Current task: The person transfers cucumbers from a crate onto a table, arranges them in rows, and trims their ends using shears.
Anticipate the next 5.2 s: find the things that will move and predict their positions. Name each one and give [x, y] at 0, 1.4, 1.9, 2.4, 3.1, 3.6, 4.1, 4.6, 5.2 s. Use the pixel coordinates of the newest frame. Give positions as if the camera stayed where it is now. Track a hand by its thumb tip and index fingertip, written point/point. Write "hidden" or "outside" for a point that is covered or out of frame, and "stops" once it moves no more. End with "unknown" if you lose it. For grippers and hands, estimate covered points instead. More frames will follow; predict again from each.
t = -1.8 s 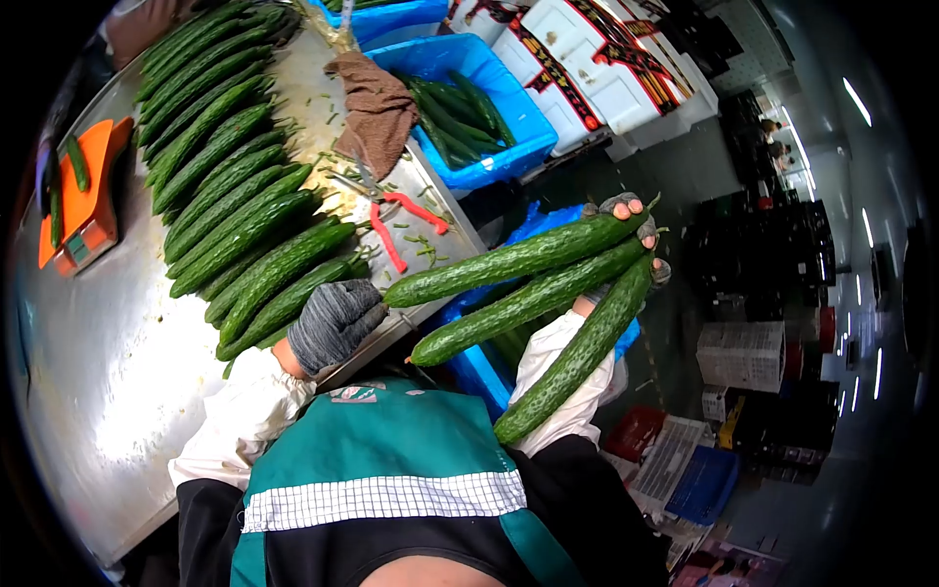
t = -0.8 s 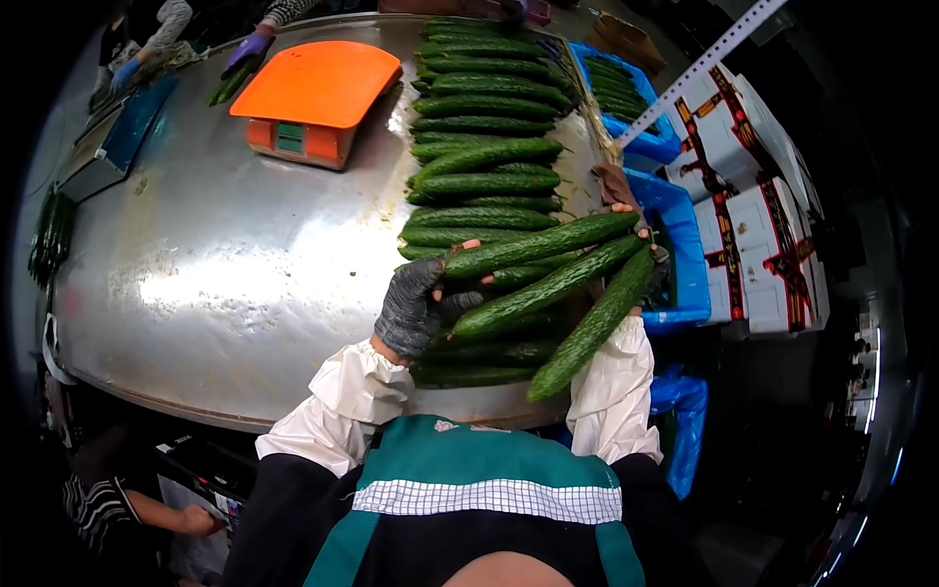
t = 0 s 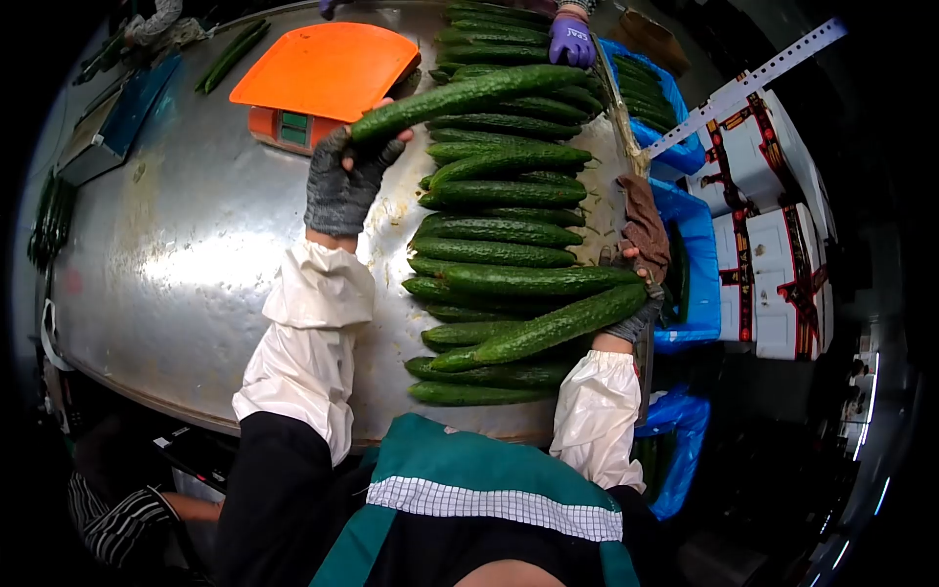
long green cucumber: [469, 94] [429, 22] [437, 20] outside outside outside hidden hidden hidden
long green cucumber: [536, 280] [530, 242] [543, 242] [532, 242] [530, 242] [531, 247] [510, 247] [509, 240] [498, 223]
long green cucumber: [546, 330] [534, 275] [527, 264] stops
left hand: [337, 129]/[343, 164] [347, 31]/[346, 58] [371, 13]/[372, 27] outside [440, 197]/[448, 207] [453, 238]/[462, 228] [452, 247]/[438, 258] [440, 226]/[440, 230] [381, 233]/[380, 256]
right hand: [648, 283]/[642, 271] [602, 272]/[626, 255] [459, 243]/[469, 205] [438, 224]/[442, 219] [701, 345]/[689, 344] [670, 346]/[678, 331] [555, 251]/[561, 225] [559, 253]/[572, 224] [548, 210]/[560, 195]

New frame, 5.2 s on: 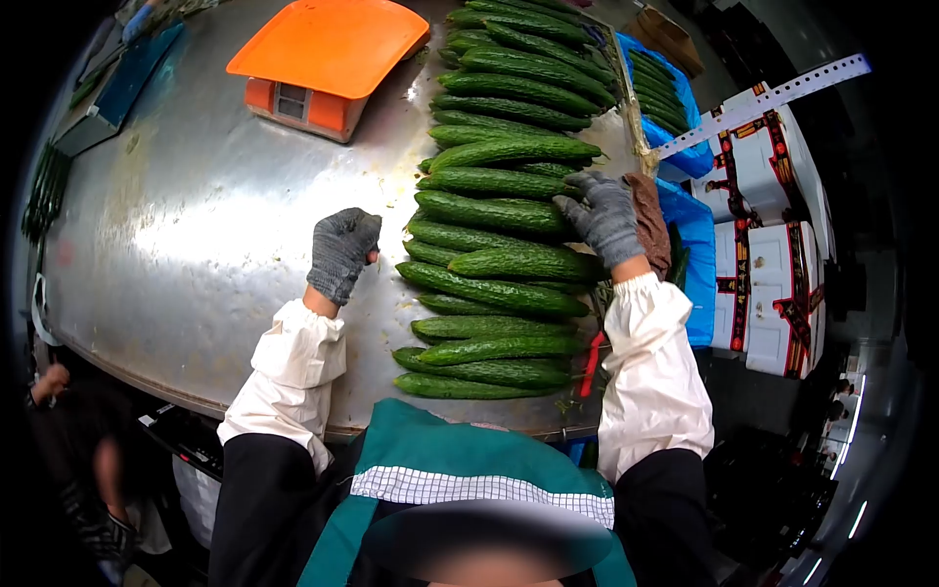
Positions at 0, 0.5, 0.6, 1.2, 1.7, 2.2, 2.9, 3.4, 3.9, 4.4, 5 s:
long green cucumber: [499, 213] [501, 239] stops
long green cucumber: [525, 263] [516, 262] [513, 262] [490, 252] [495, 275] stops
left hand: [376, 217]/[373, 242] [384, 228]/[381, 243] [390, 219]/[387, 233] [414, 218]/[405, 236] [393, 193]/[388, 208] [557, 444]/[572, 429] [622, 468]/[623, 464] [626, 461]/[639, 463] [605, 458]/[619, 454] [616, 470]/[625, 466] [650, 445]/[640, 446]
right hand: [553, 205]/[568, 190] [536, 278]/[536, 242] [536, 278]/[535, 242] [501, 274]/[505, 237] [557, 332]/[570, 308] [594, 403]/[578, 393] [634, 579]/[638, 579] [613, 486]/[643, 485] [634, 458]/[656, 449] [652, 475]/[662, 469] [588, 496]/[589, 503]

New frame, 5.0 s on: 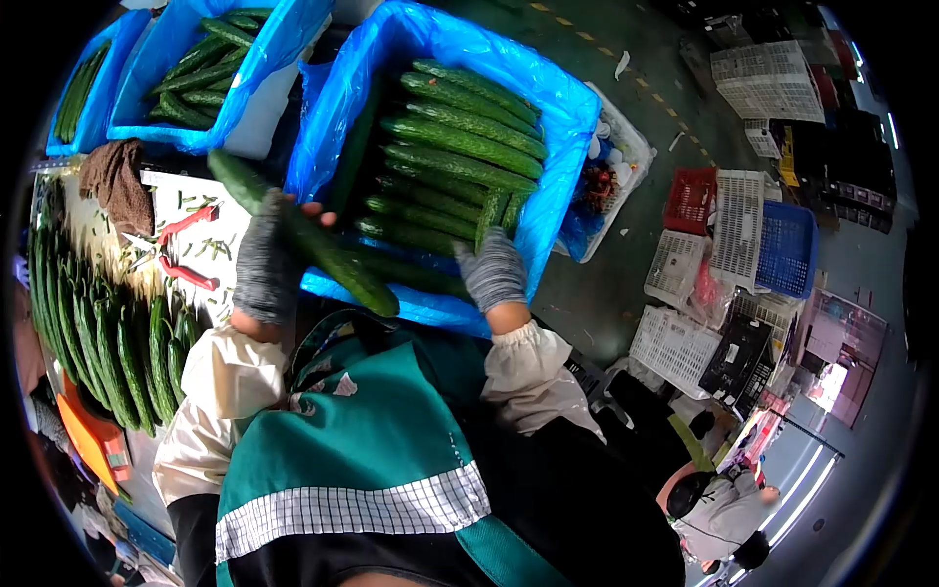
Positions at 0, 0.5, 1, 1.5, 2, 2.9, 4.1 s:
long dark green cucumber: [301, 232] [252, 282] [232, 284] [190, 309] [160, 329] [172, 334] [174, 329]
bumpy light green cucumber: [491, 220] [488, 215] [376, 264] [198, 305] [176, 309] [185, 316] [210, 282]
left hand: [274, 196]/[296, 197] [216, 250]/[237, 241] [211, 248]/[234, 240] [168, 279]/[196, 242] [144, 301]/[154, 274] [153, 303]/[162, 283] [152, 313]/[162, 288]
right hand: [454, 241]/[485, 229] [467, 236]/[499, 231] [414, 320]/[437, 297] [283, 355]/[259, 337] [245, 362]/[241, 330] [251, 344]/[251, 330] [279, 314]/[250, 318]

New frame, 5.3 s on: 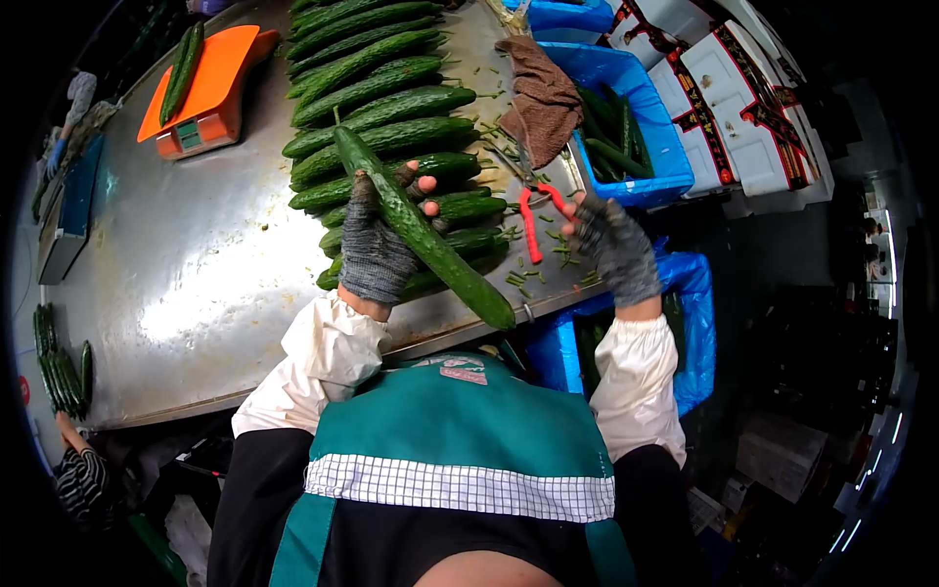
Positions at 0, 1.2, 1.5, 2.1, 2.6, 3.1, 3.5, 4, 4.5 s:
long dark green cucumber: [420, 230] [367, 99] [431, 197] [432, 186] hidden hidden hidden hidden hidden
pair of green cucumbers: hidden hidden hidden [624, 347] [624, 347] [618, 343] [604, 347] [624, 361] [626, 316]
slender green cucumber: hidden hidden hidden [635, 336] [635, 336] [636, 343] [614, 355] [628, 381] [655, 363]
left hand: [359, 176]/[416, 165] [356, 130]/[343, 120] [447, 217]/[422, 183] [415, 206]/[400, 169] [597, 304]/[612, 287] [649, 356]/[638, 363] [643, 347]/[637, 352] [659, 361]/[654, 374] [642, 324]/[652, 342]
right hand: [615, 201]/[582, 198] [555, 340]/[563, 316] [600, 365]/[611, 349] [641, 384]/[679, 378] [640, 391]/[678, 362] [634, 394]/[671, 365] [627, 380]/[624, 382] [652, 403]/[644, 390] [684, 410]/[658, 382]

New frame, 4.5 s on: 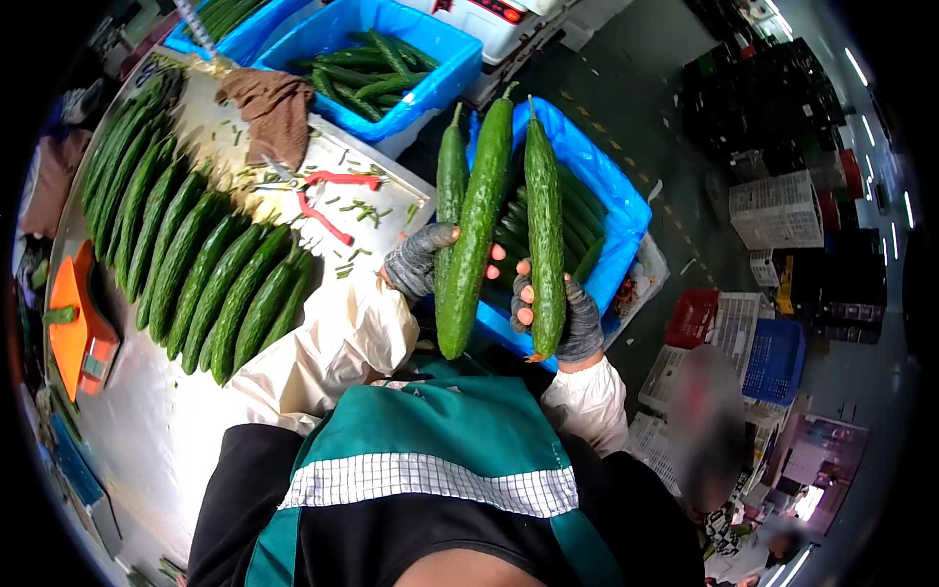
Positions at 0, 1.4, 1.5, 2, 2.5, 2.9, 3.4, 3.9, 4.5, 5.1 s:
pair of green cucumbers: [467, 220] [162, 222] [162, 222] [149, 223] stops
slender green cucumber: [544, 235] [387, 224] [384, 223] [356, 221] [250, 219] [253, 184] [287, 210] [265, 238] [192, 282] [130, 249]
left hand: [450, 228]/[489, 231] [146, 256]/[139, 238] [146, 252]/[136, 237] [143, 226]/[130, 224] [146, 232]/[158, 215] [218, 295]/[224, 258] [244, 333]/[238, 306] [232, 355]/[233, 348] [146, 367]/[147, 352] [119, 292]/[119, 299]
right hand: [574, 276]/[521, 267] [383, 252]/[357, 258] [381, 247]/[355, 255] [361, 239]/[342, 250] [245, 258]/[249, 260] [242, 268]/[248, 252] [273, 261]/[271, 243] [269, 271]/[258, 262] [204, 332]/[202, 303] [135, 288]/[138, 287]

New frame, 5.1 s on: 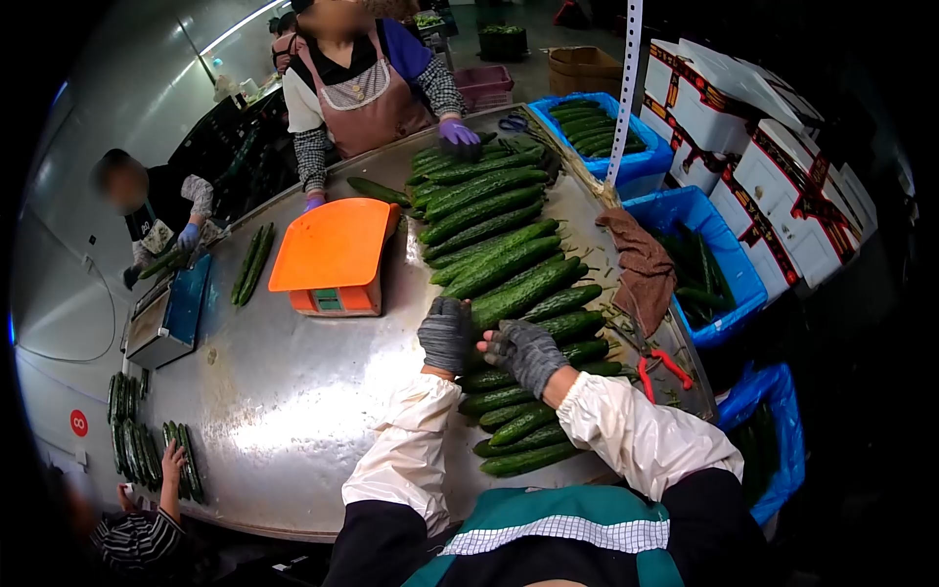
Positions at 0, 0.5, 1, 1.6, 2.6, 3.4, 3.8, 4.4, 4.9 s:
long green cucumber: hidden hidden hidden [757, 444] [726, 432] [734, 433] [747, 445] [794, 446] [781, 433]
long-stemmed green cucumber: hidden hidden hidden hidden hidden [702, 473] [746, 456] [782, 452] [779, 443]
left hand: [466, 303]/[459, 307] [496, 323]/[492, 325] [688, 471]/[722, 443] [706, 479]/[706, 471] [692, 479]/[694, 472] [696, 482]/[697, 474] [709, 471]/[718, 457] [761, 426]/[787, 419] [768, 416]/[781, 382]
right hand: [501, 323]/[494, 320] [671, 414]/[653, 407] [734, 449]/[715, 442] [784, 538]/[784, 535] [720, 414]/[713, 421] [719, 419]/[717, 423] [727, 451]/[725, 449] [763, 463]/[766, 446] [760, 459]/[763, 433]

